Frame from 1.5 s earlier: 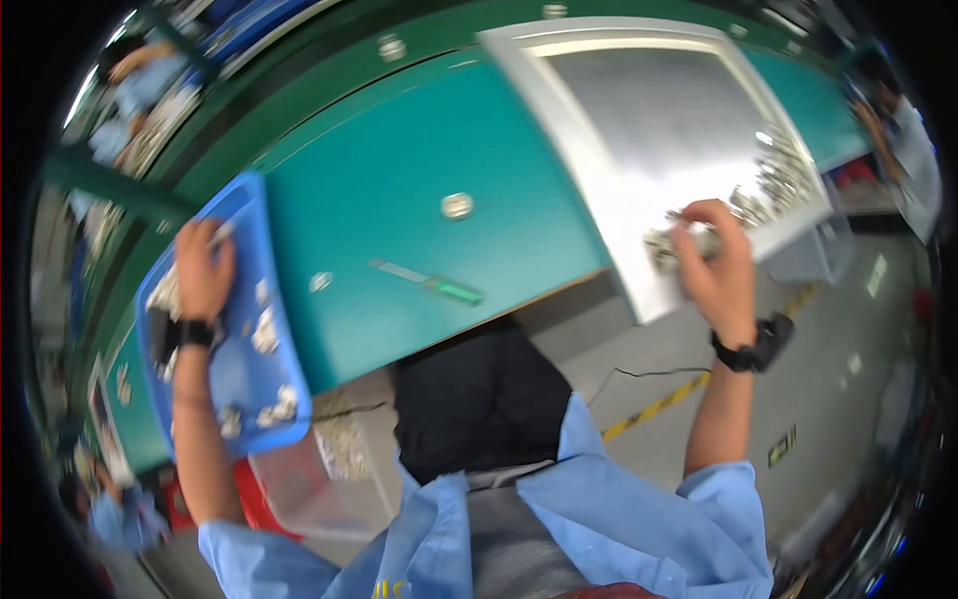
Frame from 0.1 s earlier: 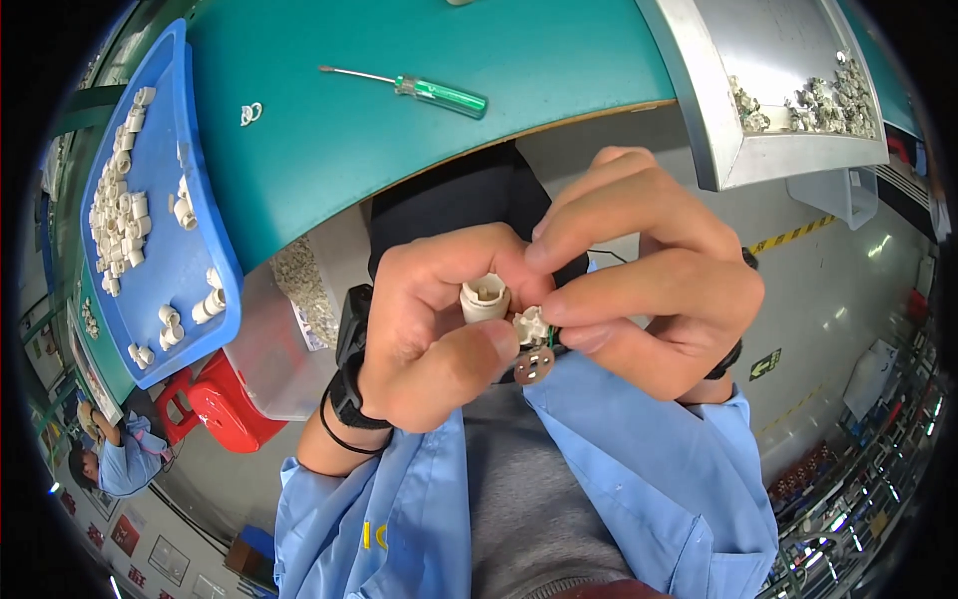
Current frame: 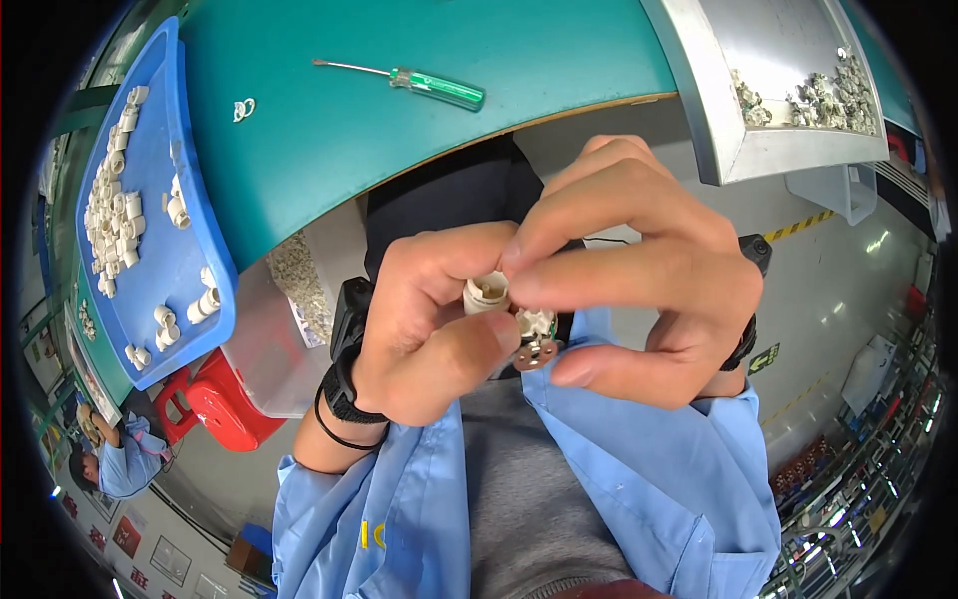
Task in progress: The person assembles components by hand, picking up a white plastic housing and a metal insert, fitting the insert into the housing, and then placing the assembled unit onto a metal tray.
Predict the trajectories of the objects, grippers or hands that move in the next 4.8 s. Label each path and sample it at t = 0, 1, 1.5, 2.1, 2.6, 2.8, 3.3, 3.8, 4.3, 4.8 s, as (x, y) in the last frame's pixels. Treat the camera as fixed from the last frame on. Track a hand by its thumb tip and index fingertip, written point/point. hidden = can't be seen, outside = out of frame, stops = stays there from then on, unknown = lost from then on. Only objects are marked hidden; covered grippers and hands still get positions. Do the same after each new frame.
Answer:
white plastic housing: (486, 294) (516, 311) (504, 263) (527, 283) (553, 292) (552, 263) (560, 265) (485, 244) (425, 226) (440, 225)
metal and plastic insert: (536, 335) (549, 348) (608, 250) (574, 281) (577, 291) (568, 256) (573, 259) (483, 220) (414, 206) (427, 209)
left hand: (487, 324)/(536, 307) (517, 344)/(535, 341) (502, 285)/(518, 224) (491, 283)/(527, 234) (512, 288)/(542, 244) (514, 263)/(538, 226) (529, 262)/(543, 229) (446, 224)/(476, 209) (393, 217)/(454, 222) unknown
right hand: (563, 335)/(547, 311) (550, 352)/(539, 331) (592, 269)/(584, 213) (562, 297)/(563, 233) (563, 302)/(564, 245) (567, 269)/(564, 235) (565, 257)/(568, 247) (484, 238)/(480, 195) (424, 235)/(425, 194) (423, 229)/(427, 181)

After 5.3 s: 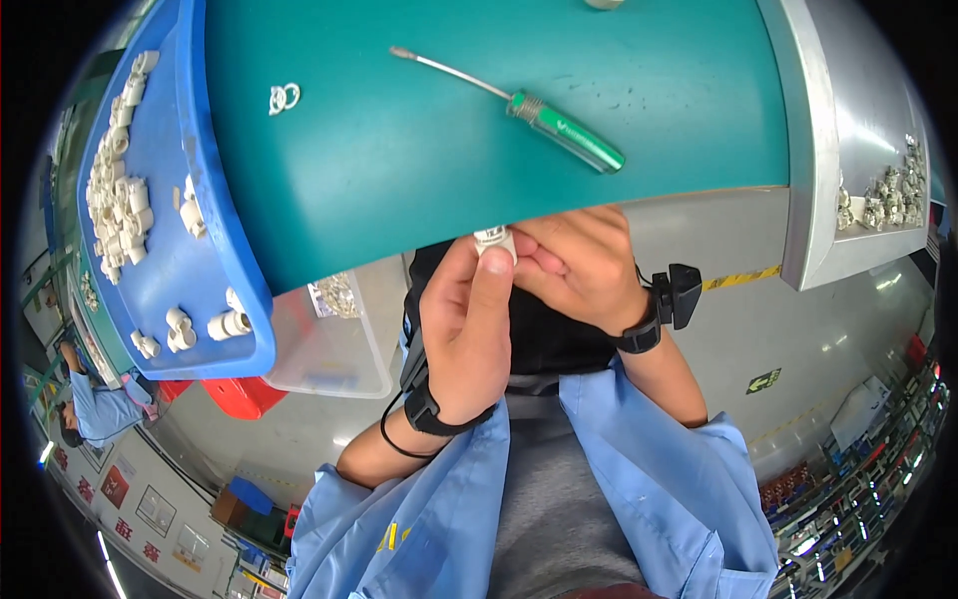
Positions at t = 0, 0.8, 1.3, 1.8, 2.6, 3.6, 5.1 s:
white plastic housing: (497, 249) (488, 254) (371, 336) hidden hidden hidden hidden
metal and plastic insert: (491, 234) (484, 238) (355, 308) hidden hidden hidden hidden
white plastic housing: hidden hidden hidden hidden (146, 47) (516, 392) (561, 317)
metal and plastic insert: hidden hidden hidden hidden hidden (608, 411) (638, 349)
left hand: (487, 252)/(530, 239) (495, 259)/(507, 223) (394, 360)/(374, 305) unknown
right hand: (498, 255)/(505, 202) (488, 260)/(495, 211) (726, 331)/(731, 302) (853, 173)/(856, 142) (889, 195)/(889, 170) (599, 377)/(607, 392) (643, 367)/(648, 328)

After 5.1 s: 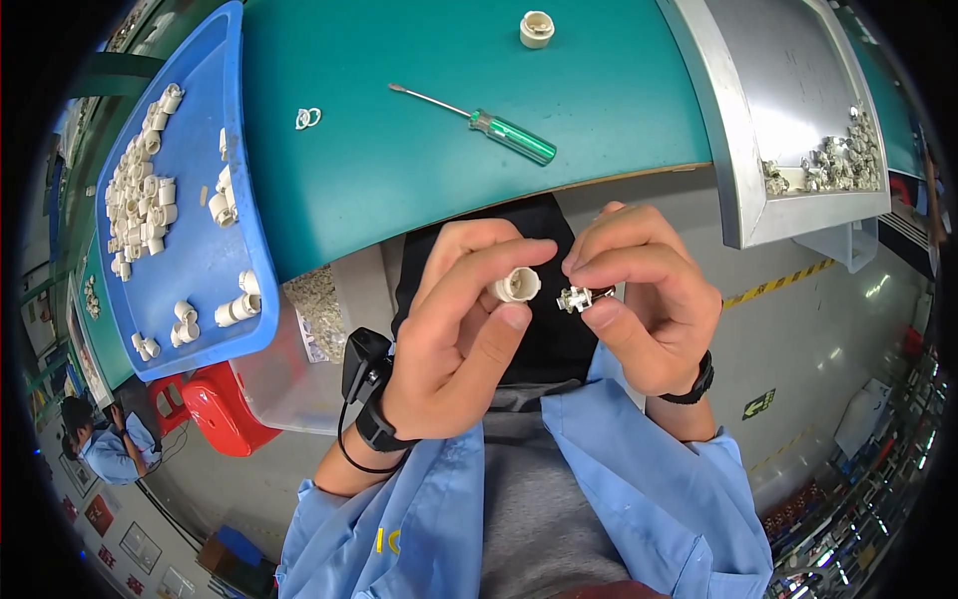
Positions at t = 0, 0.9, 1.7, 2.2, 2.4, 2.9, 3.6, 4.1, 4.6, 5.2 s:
white plastic housing: (516, 285) (528, 314) (571, 346) (582, 363) (576, 355) (487, 268) (480, 277) (492, 294) (467, 278) (464, 293)
metal and plastic insert: (581, 298) (574, 309) (606, 335) (615, 353) (608, 346) (494, 251) (477, 259) (488, 278) (462, 264) (460, 279)
left hand: (519, 312)/(533, 256) (542, 342)/(535, 278) (578, 345)/(573, 290) (586, 360)/(585, 311) (584, 355)/(583, 305) (486, 273)/(499, 259) (460, 253)/(497, 258) (463, 255)/(501, 254) (469, 249)/(488, 241) (461, 251)/(480, 241)
right hand: (587, 313)/(586, 279) (582, 319)/(575, 287) (607, 337)/(605, 306) (596, 344)/(607, 325) (594, 347)/(605, 329) (496, 280)/(495, 239) (462, 268)/(481, 226) (475, 257)/(485, 220) (470, 255)/(473, 223) (463, 267)/(468, 224)

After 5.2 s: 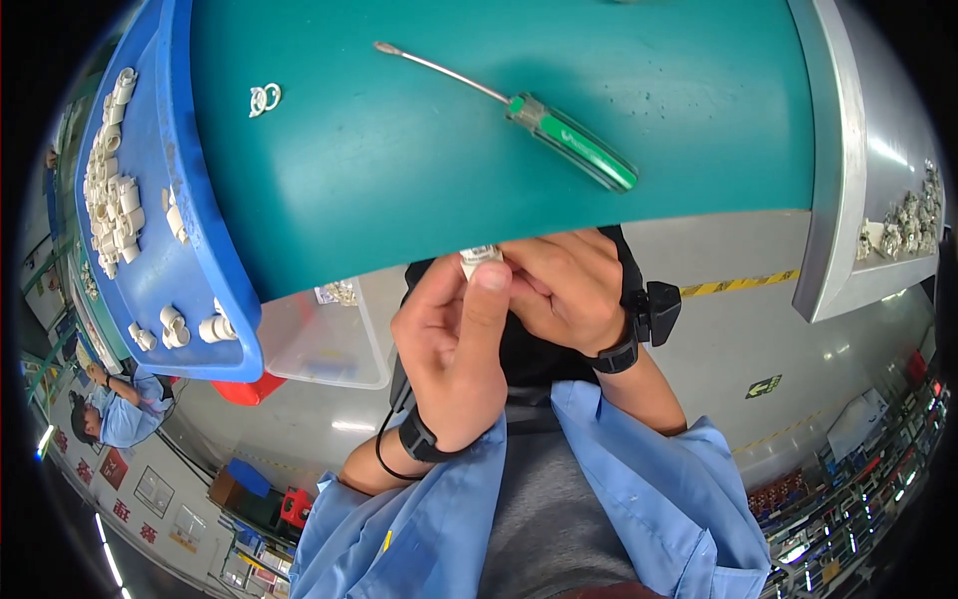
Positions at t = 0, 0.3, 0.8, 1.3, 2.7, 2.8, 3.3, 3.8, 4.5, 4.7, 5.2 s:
white plastic housing: (482, 267) (482, 259) (488, 270) (429, 221) hidden hidden hidden hidden hidden hidden hidden
metal and plastic insert: (479, 252) (479, 244) (483, 254) (426, 191) hidden hidden hidden hidden hidden hidden hidden
white plastic housing: hidden hidden hidden hidden hidden hidden (124, 88) (447, 413) (561, 430) (560, 437) (584, 379)
metal and plastic insert: hidden hidden hidden hidden (875, 167) (879, 182) (890, 261) (769, 454) (672, 469) (663, 451) (661, 406)
left hand: (483, 270)/(506, 249) (490, 265)/(526, 260) (484, 278)/(517, 249) (460, 366)/(482, 296) (96, 205)/(92, 191) (115, 152)/(104, 140) (127, 89)/(124, 79) (442, 438)/(501, 408) (620, 436)/(637, 412) (618, 450)/(636, 428) (590, 404)/(614, 351)
right hand: (483, 269)/(493, 227) (487, 273)/(506, 231) (497, 272)/(512, 233) (636, 368)/(656, 357) (878, 185)/(876, 163) (882, 184)/(883, 161) (885, 266)/(914, 215) (750, 433)/(836, 412) (642, 439)/(682, 441) (643, 487)/(664, 426) (643, 421)/(668, 387)

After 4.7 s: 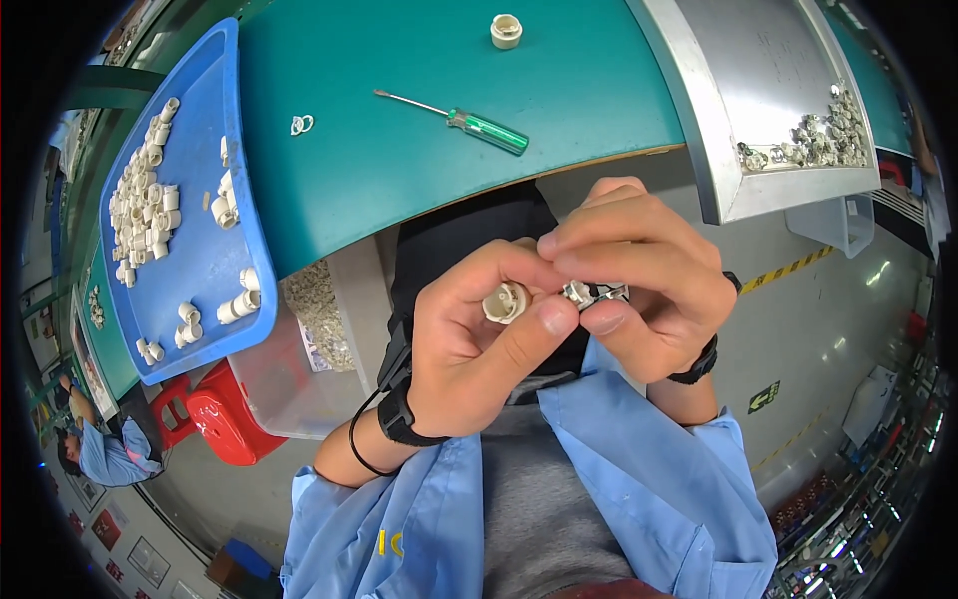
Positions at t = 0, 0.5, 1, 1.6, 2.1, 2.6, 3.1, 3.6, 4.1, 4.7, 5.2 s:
white plastic housing: (504, 302) (522, 278) (531, 293) (561, 312) (561, 307) (543, 278) (552, 296) (559, 307) (539, 323) (526, 294) (477, 263)
metal and plastic insert: (590, 294) (584, 275) (570, 288) (582, 309) (577, 305) (552, 256) (560, 277) (561, 292) (540, 312) (526, 274) (470, 245)
left hand: (555, 308)/(565, 288) (533, 298)/(540, 251) (506, 270)/(543, 255) (539, 299)/(557, 274) (537, 279)/(562, 274) (519, 256)/(546, 246) (566, 306)/(558, 316) (562, 317)/(587, 321) (552, 328)/(578, 311) (506, 278)/(561, 308) (451, 252)/(506, 267)
right hand: (584, 327)/(574, 258) (577, 298)/(580, 250) (569, 310)/(561, 265) (575, 327)/(580, 289) (583, 327)/(577, 288) (536, 275)/(548, 219) (539, 293)/(547, 242) (536, 306)/(537, 257) (541, 315)/(538, 281) (514, 298)/(519, 251) (475, 277)/(472, 230)

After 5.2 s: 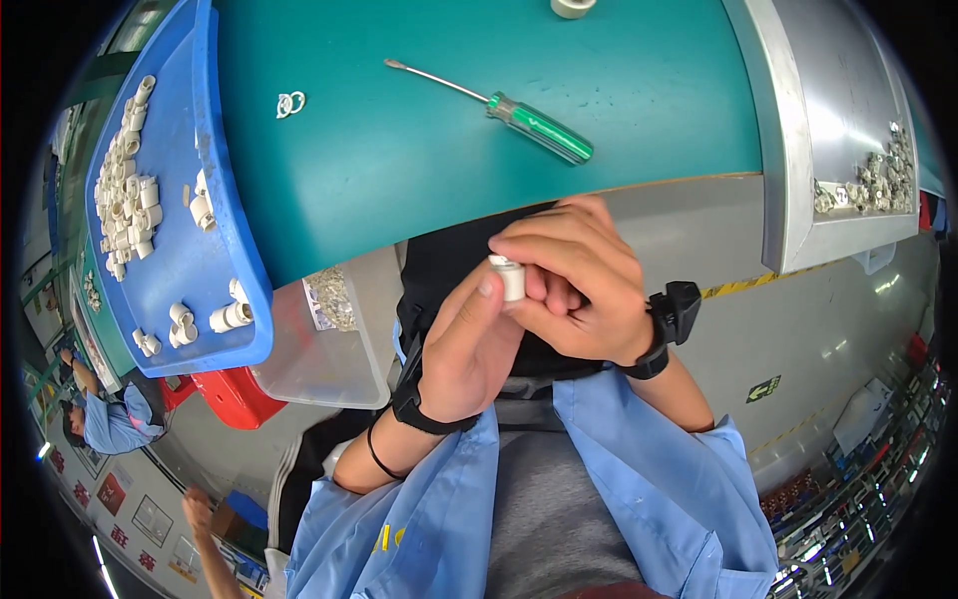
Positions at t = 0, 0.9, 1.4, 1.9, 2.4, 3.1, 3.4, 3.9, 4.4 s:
white plastic housing: (509, 280) (479, 241) hidden hidden hidden hidden hidden hidden hidden
metal and plastic insert: (503, 261) (470, 223) hidden hidden hidden hidden hidden hidden hidden
white plastic housing: hidden hidden hidden hidden hidden (246, 332) (555, 400) (526, 388) (535, 409)
metal and plastic insert: hidden hidden hidden hidden (827, 192) (834, 224) (651, 374) (611, 378) (613, 403)
left hand: (480, 272)/(543, 291) (461, 249)/(509, 258) unknown
right hand: (505, 294)/(507, 246) (486, 265)/(492, 210) (836, 156)/(855, 133) (819, 196)/(826, 174) (826, 184)/(835, 187) (820, 235)/(860, 201) (650, 395)/(704, 371) (610, 412)/(621, 361) (622, 427)/(610, 389)

